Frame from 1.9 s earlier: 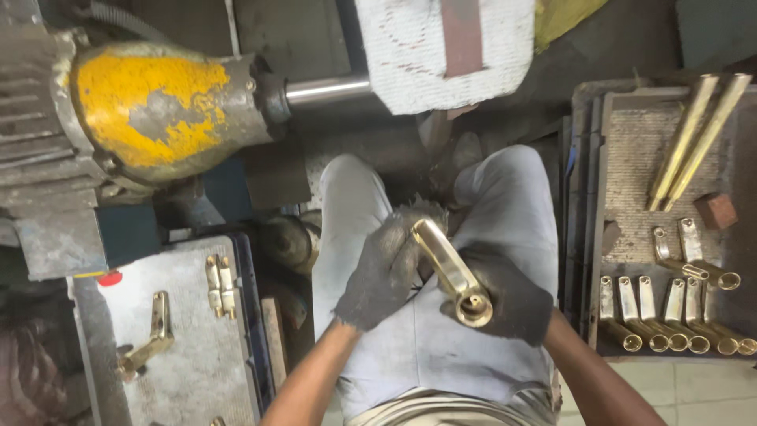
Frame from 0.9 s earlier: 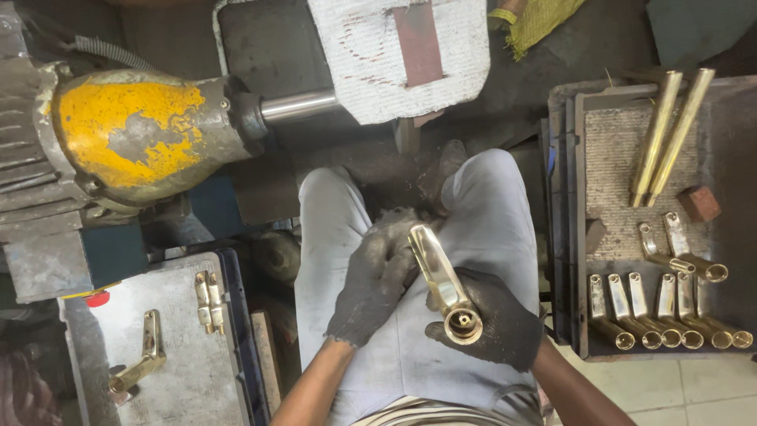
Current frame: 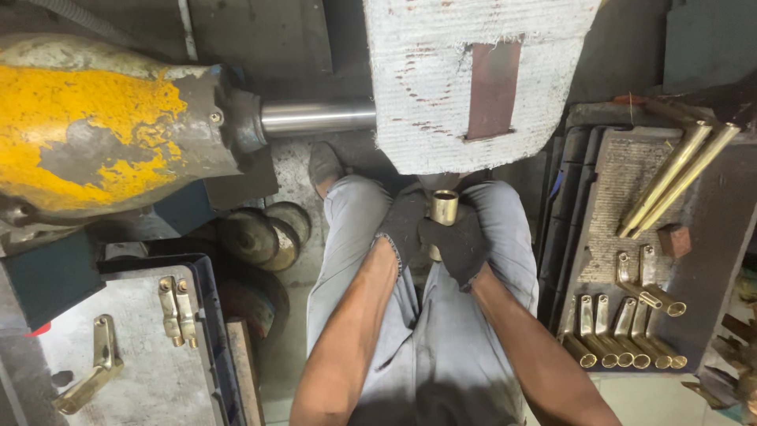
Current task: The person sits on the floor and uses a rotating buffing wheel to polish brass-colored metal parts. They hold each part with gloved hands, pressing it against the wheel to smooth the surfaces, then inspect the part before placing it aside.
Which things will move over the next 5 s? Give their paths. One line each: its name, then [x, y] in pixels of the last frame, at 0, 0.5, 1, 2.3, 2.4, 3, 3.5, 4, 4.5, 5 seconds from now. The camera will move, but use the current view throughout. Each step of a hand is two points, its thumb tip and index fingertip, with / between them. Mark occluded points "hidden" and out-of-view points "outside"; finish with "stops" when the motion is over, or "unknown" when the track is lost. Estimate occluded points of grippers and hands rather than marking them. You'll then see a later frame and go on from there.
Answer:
brass faucet body with angled spout: [444, 213] [422, 271] [459, 315] [474, 352] [474, 352] [317, 326] [254, 267] [263, 248] [279, 253] [329, 246]
small dark polishing compound block: [582, 260] [582, 260] [582, 260] [582, 260] [582, 260] [582, 260] [615, 253] [439, 216] [510, 254] [585, 294]
left hand: [433, 189]/[444, 183] [412, 266]/[432, 255] [441, 313]/[462, 296] [456, 349]/[473, 330] [456, 344]/[472, 323] [314, 264]/[338, 255] [279, 252]/[294, 246] [304, 235]/[312, 230] [293, 237]/[309, 230] [323, 208]/[343, 196]
right hand: [423, 227]/[424, 224] [410, 308]/[416, 287] [437, 355]/[444, 329] [448, 391]/[460, 366] [446, 393]/[460, 368] [553, 285]/[606, 255] [630, 250]/[612, 238] [430, 218]/[429, 210] [522, 187]/[537, 177] [585, 238]/[589, 238]

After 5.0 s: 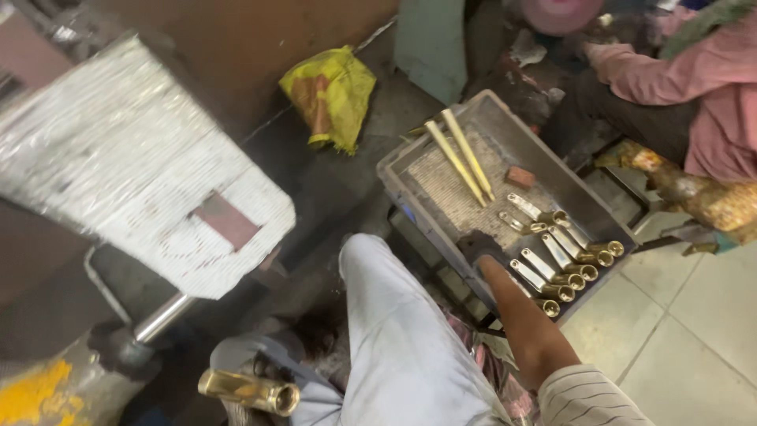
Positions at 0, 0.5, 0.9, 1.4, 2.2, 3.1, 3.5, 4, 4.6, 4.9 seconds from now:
brass faucet body with angled spout: [251, 391] [301, 372] [321, 369] [306, 297] [301, 291] [304, 284] [346, 376] [362, 404] [310, 285] [322, 281]
small dark polishing compound block: [418, 270] [484, 252] hidden hidden hidden hidden hidden hidden hidden hidden
left hand: [222, 365]/[240, 346] [243, 355]/[262, 335] [277, 361]/[299, 337] [270, 317]/[288, 303] [272, 307]/[293, 298] [275, 295]/[292, 289] [279, 361]/[315, 337] [294, 377]/[339, 355] [277, 307]/[294, 303] [280, 303]/[300, 299]
right hand: [457, 229]/[466, 226] [329, 394]/[313, 352] [340, 379]/[320, 343] [326, 299]/[306, 284] [310, 279]/[311, 279] [314, 283]/[309, 282] [352, 398]/[345, 366] outside/[367, 378] [313, 295]/[311, 280] [321, 297]/[326, 292]

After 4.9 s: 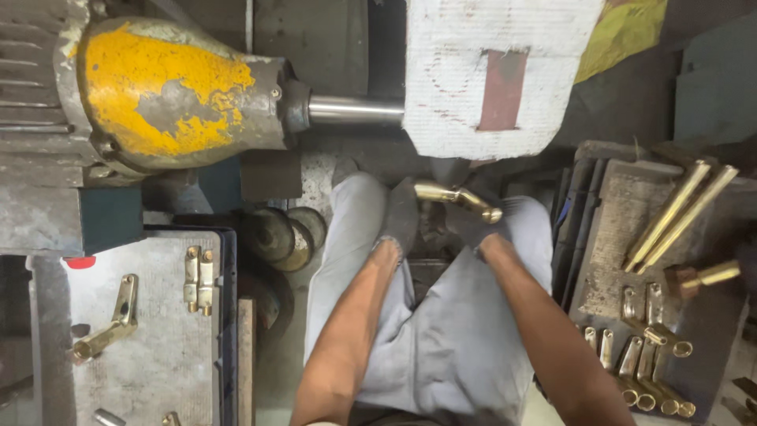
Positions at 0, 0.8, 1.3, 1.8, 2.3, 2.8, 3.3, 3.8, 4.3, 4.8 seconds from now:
brass faucet body with angled spout: [454, 196] [467, 193] [449, 188] [457, 190] [473, 193] [470, 190] [459, 191] [456, 213] [451, 382] [465, 375]
left hand: [409, 179]/[427, 193] [427, 185]/[447, 195] [410, 176]/[433, 190] [419, 180]/[439, 192] [438, 178]/[456, 193] [436, 181]/[454, 196] [423, 178]/[441, 196] [424, 196]/[441, 212] [434, 319]/[469, 303] [445, 321]/[476, 312]
right hand: [439, 206]/[442, 205] [458, 210]/[463, 204] [441, 208]/[449, 202] [439, 201]/[463, 178] [463, 213]/[469, 196] [461, 207]/[462, 202] [454, 205]/[457, 209] [457, 227]/[456, 224] [425, 386]/[457, 358] [433, 392]/[460, 348]

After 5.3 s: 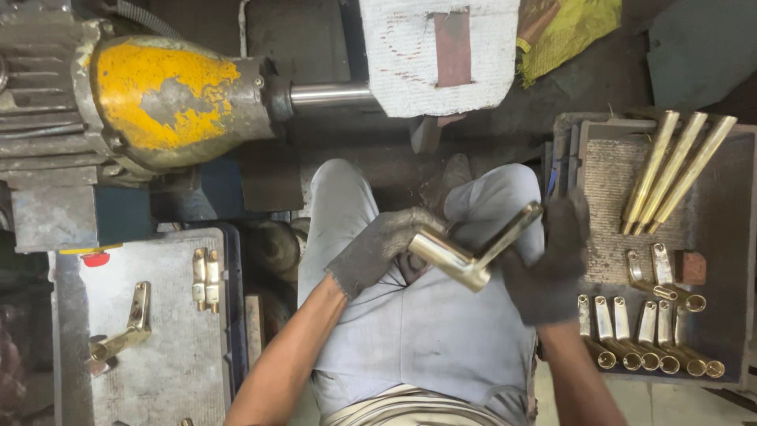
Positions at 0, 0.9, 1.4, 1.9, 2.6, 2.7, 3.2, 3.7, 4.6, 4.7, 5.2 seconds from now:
brass faucet body with angled spout: [466, 259] [423, 184] [455, 172] [416, 170] [417, 172] [428, 170] [427, 171] [464, 174] [455, 171] [438, 170] [463, 171]
left hand: [422, 231]/[443, 232] [389, 175]/[404, 183] [420, 166]/[436, 173] [384, 164]/[401, 170] [383, 164]/[399, 172] [395, 162]/[411, 168] [395, 165]/[410, 173] [430, 160]/[443, 170] [423, 170]/[438, 176] [405, 166]/[419, 173] [441, 184]/[437, 183]
right hand: [507, 238]/[547, 204] [433, 187]/[446, 173] [439, 188]/[436, 175] [417, 199]/[425, 197] [424, 205]/[431, 200] [428, 204]/[437, 202] [423, 204]/[425, 206] [453, 206]/[452, 208] [454, 192]/[458, 198] [437, 195]/[440, 200] [457, 186]/[465, 192]

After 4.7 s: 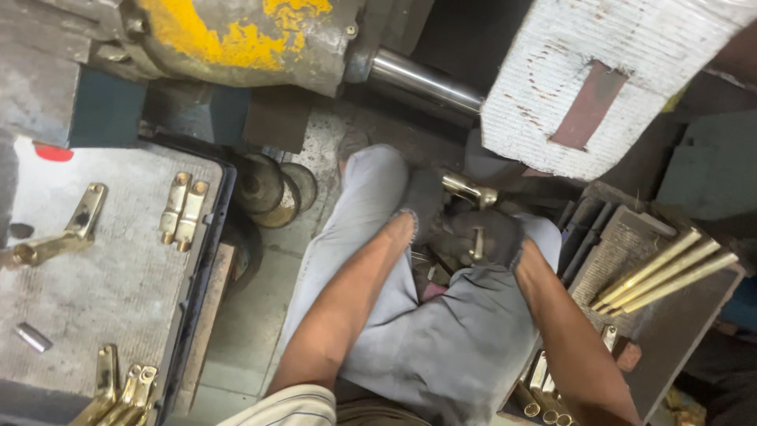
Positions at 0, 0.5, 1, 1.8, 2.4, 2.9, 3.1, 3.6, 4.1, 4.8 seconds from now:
brass faucet body with angled spout: [472, 192] [493, 202] [457, 183] [459, 188] [468, 235] [467, 365] [468, 370] [459, 355] [455, 344] [455, 346]
left hand: [438, 170]/[451, 184] [460, 199]/[456, 195] [429, 182]/[428, 172] [441, 176]/[445, 184] [450, 201]/[458, 217] [508, 348]/[506, 356] [513, 352]/[511, 361] [490, 293]/[481, 313] [502, 290]/[500, 322] [488, 282]/[494, 315]
right hand: [462, 217]/[463, 225] [487, 219]/[493, 229] [455, 208]/[447, 214] [466, 224]/[460, 219] [439, 292]/[443, 267] [415, 356]/[444, 337] [410, 364]/[436, 348] [407, 365]/[436, 336] [450, 371]/[463, 359] [469, 385]/[476, 371]

